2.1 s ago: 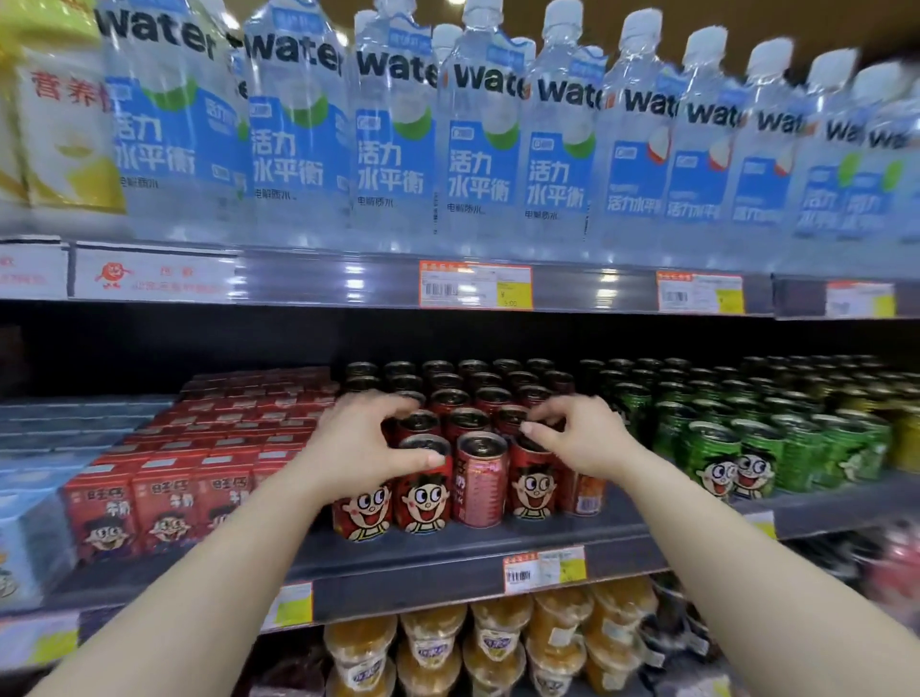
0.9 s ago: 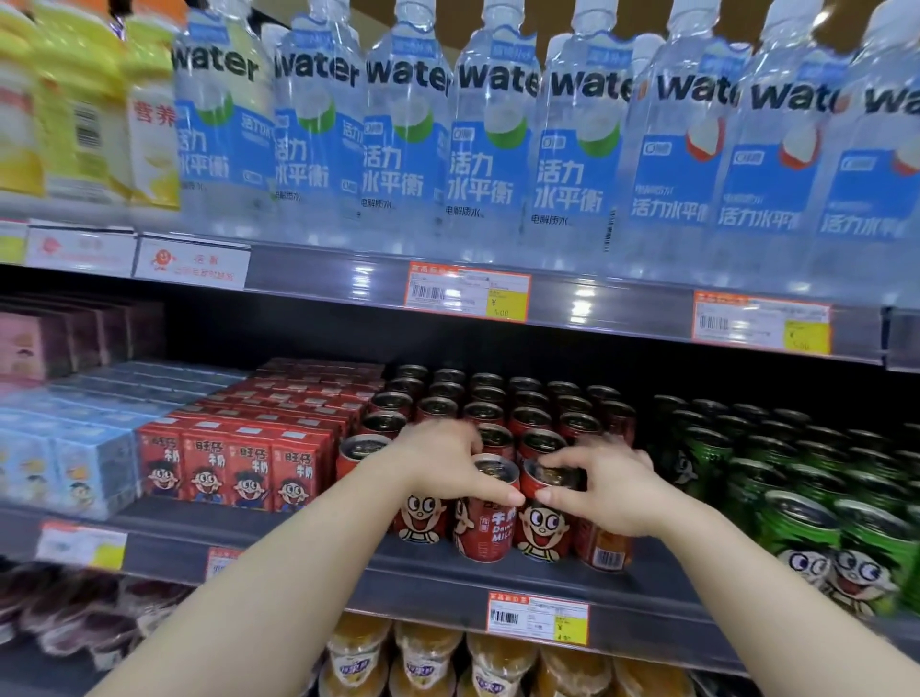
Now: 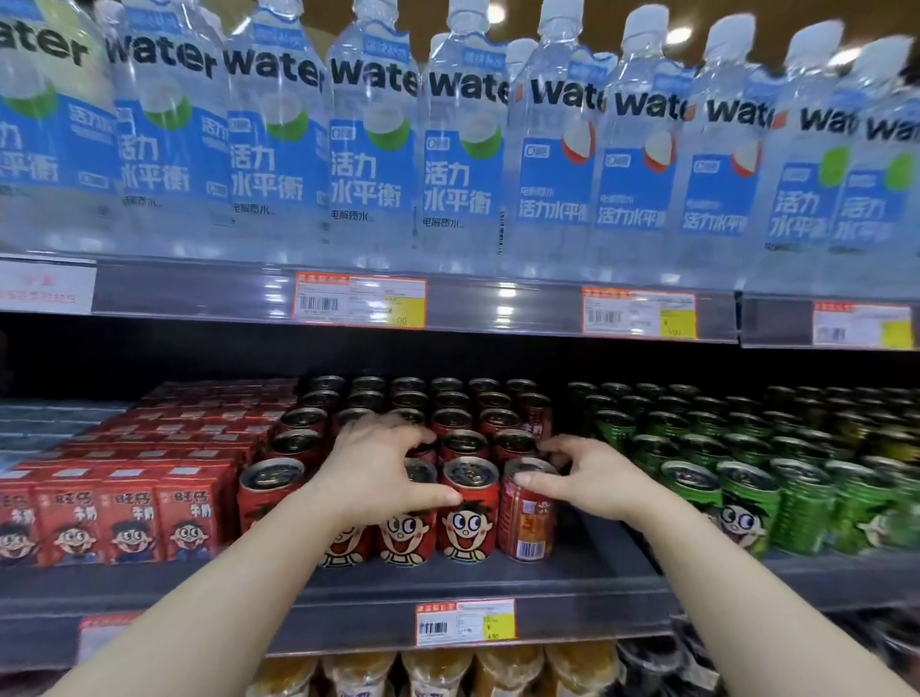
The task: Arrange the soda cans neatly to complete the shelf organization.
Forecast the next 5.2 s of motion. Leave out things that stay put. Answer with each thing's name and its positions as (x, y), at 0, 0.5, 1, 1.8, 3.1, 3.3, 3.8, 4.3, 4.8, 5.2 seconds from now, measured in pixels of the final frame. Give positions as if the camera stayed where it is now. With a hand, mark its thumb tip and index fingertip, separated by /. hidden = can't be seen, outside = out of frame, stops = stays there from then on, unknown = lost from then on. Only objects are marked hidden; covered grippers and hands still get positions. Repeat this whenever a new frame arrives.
left hand: (466, 500)/(438, 432) (508, 511)/(466, 452) (514, 505)/(469, 460) (677, 522)/(616, 452) (787, 511)/(711, 443) (797, 525)/(726, 453) (758, 535)/(713, 477) (759, 535)/(717, 478) (864, 532)/(808, 458) (890, 539)/(835, 459)
right hand: (514, 481)/(529, 453) (516, 500)/(520, 452) (525, 507)/(527, 461) (677, 513)/(672, 478) (817, 492)/(779, 448) (804, 491)/(783, 460) (804, 491)/(771, 448) (789, 490)/(774, 453) (880, 514)/(831, 450) (909, 517)/(852, 436)

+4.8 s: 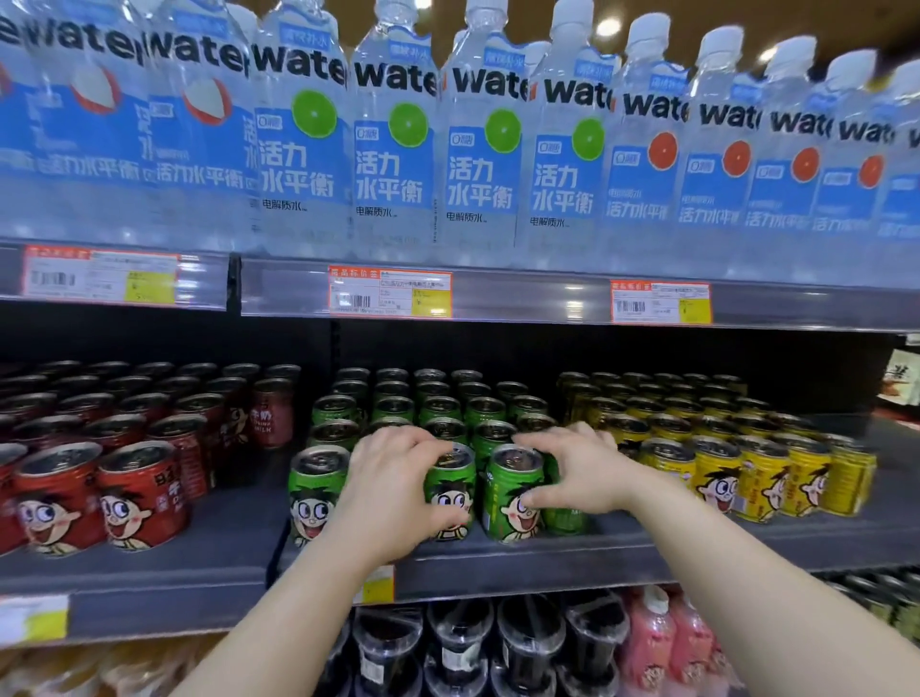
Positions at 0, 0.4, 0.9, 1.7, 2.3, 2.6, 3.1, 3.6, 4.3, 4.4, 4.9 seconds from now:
green cartoon-face can: (566, 514) (567, 485) (559, 487) (552, 482) stops
yellow cartoon-face can: (668, 467) (668, 467) (668, 467) (668, 467) (674, 482) (670, 482) (659, 477) (709, 471) stops
yellow cartoon-face can: (716, 476) (716, 476) (716, 476) (716, 476) (712, 481) (709, 481) (705, 480) (722, 478) (731, 503) stops
yellow cartoon-face can: (760, 479) (760, 479) (760, 479) (760, 479) (760, 479) (760, 479) (760, 479) (762, 477) (771, 478) (770, 478) (781, 504)
left hand: (473, 516)/(454, 440) (522, 523)/(500, 441) (525, 520)/(498, 444) (546, 512)/(497, 440) (707, 475)/(643, 432) (704, 490)/(637, 449) (674, 496)/(619, 442) (739, 471)/(679, 410) (789, 470)/(727, 425) (786, 468)/(727, 424) (834, 469)/(771, 417)
right hand: (518, 497)/(510, 432) (556, 500)/(546, 418) (562, 503)/(543, 429) (595, 461)/(589, 415) (705, 475)/(693, 424) (707, 475)/(695, 423) (705, 479)/(698, 429) (772, 439)/(752, 420) (817, 448)/(795, 429) (846, 418)/(813, 416) (852, 454)/(816, 423)

